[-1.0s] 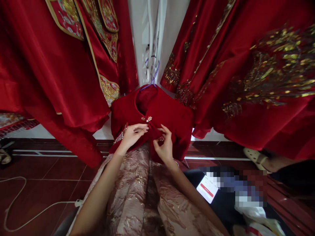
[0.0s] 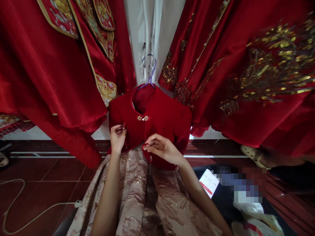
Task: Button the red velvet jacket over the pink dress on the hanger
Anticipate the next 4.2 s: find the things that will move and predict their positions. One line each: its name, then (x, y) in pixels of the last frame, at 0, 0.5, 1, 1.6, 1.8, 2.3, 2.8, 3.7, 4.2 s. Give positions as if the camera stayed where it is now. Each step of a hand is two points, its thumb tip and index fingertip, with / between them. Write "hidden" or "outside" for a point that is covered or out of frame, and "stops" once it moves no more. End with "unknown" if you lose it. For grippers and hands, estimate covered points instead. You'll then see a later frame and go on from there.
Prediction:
left hand: (125, 130)/(121, 126) (127, 128)/(126, 126) (127, 129)/(126, 124) (123, 130)/(124, 127) (121, 141)/(123, 135) (133, 148)/(127, 140) (112, 143)/(112, 140) (132, 151)/(130, 146) (136, 147)/(136, 144)
right hand: (150, 150)/(149, 145) (144, 139)/(144, 130) (130, 129)/(130, 122) (131, 129)/(128, 122) (140, 132)/(135, 127) (143, 150)/(143, 145) (144, 149)/(146, 147) (146, 150)/(148, 147) (142, 149)/(142, 146)

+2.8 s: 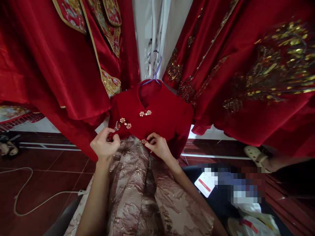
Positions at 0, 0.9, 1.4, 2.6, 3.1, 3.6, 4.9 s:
left hand: (115, 136)/(116, 133) (134, 145)/(132, 140) (138, 141)/(139, 138) (137, 142)/(136, 140) (137, 143)/(138, 140) stops
right hand: (146, 143)/(148, 141) (148, 144)/(150, 141) (144, 143)/(144, 140) (141, 141)/(141, 138) (140, 142)/(141, 138) (139, 141)/(140, 138) (143, 145)/(142, 138)

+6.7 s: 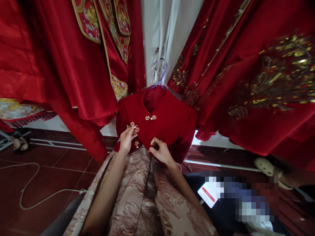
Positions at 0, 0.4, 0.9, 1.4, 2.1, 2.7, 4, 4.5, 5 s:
red velvet jacket: (158, 124) (157, 124) (159, 124) (158, 124) (158, 107) (161, 112) (117, 137) stops
pink brocade dress: (147, 193) (147, 193) (147, 193) (147, 193) (147, 193) (147, 193) (147, 173) (144, 179) (145, 180)
left hand: (135, 127)/(136, 127) (140, 127)/(139, 132) (154, 121)/(153, 118) (150, 117)/(152, 118) (137, 110)/(134, 94) (122, 105)/(123, 105) (128, 100)/(129, 103) (142, 122)/(142, 124) (162, 129)/(159, 131)
right hand: (152, 148)/(152, 148) (154, 148)/(155, 148) (166, 145)/(169, 149) (160, 132)/(158, 135) (168, 113)/(177, 108) (189, 104)/(193, 112) (194, 108)/(193, 108) (196, 129)/(194, 130) (209, 125)/(205, 127)

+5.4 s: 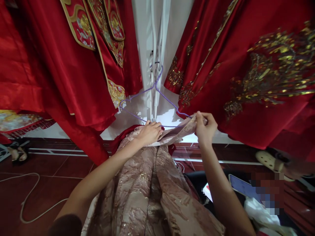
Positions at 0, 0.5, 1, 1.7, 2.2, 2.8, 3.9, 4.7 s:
pink brocade dress: (148, 184) (146, 178) (145, 176) (145, 178) (144, 178) (144, 179) (145, 179) (147, 178)
left hand: (163, 132)/(160, 134) (167, 123)/(167, 126) (121, 114)/(123, 117) (119, 120)/(121, 119) (120, 117)/(122, 116) (121, 112)/(124, 113) (128, 109)/(131, 103) (123, 136)/(123, 137)
right hand: (199, 113)/(197, 116) (185, 99)/(186, 101) (186, 96)/(188, 98) (185, 97)/(188, 99) stops

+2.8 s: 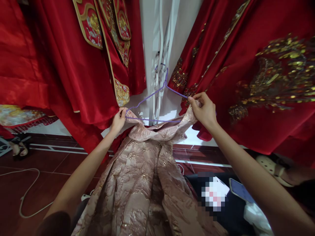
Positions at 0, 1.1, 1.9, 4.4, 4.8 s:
red velvet jacket: (120, 140) (120, 140) (127, 134) (141, 117) (159, 110)
left hand: (124, 111)/(127, 112) (132, 108)/(135, 102) (125, 135)/(124, 136) (152, 103)/(144, 107) (150, 104)/(146, 106)
right hand: (189, 99)/(192, 101) (189, 99)/(192, 101) (188, 99)/(190, 102) (160, 113)/(165, 110) (200, 105)/(196, 102)

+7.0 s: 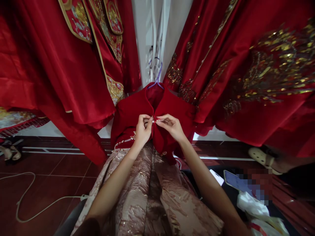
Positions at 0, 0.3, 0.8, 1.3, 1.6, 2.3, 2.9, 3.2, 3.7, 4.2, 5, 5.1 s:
left hand: (152, 119)/(150, 119) (153, 122)/(154, 122) (155, 124)/(154, 125) (155, 124)/(155, 126) (158, 123)/(159, 124) (152, 125)/(155, 124) (139, 131)/(137, 131) (142, 136)/(143, 135) (138, 135)/(135, 130) (136, 133)/(135, 128) (142, 149)/(144, 146) (142, 150)/(142, 142)
right hand: (158, 124)/(158, 119) (158, 123)/(157, 118) (158, 123)/(157, 114) (158, 124)/(156, 114) (158, 121)/(155, 114) (167, 135)/(166, 126) (150, 138)/(148, 133) (142, 135)/(142, 128) (143, 134)/(143, 127) (140, 130)/(141, 126) (146, 147)/(146, 142) (146, 148)/(145, 145)

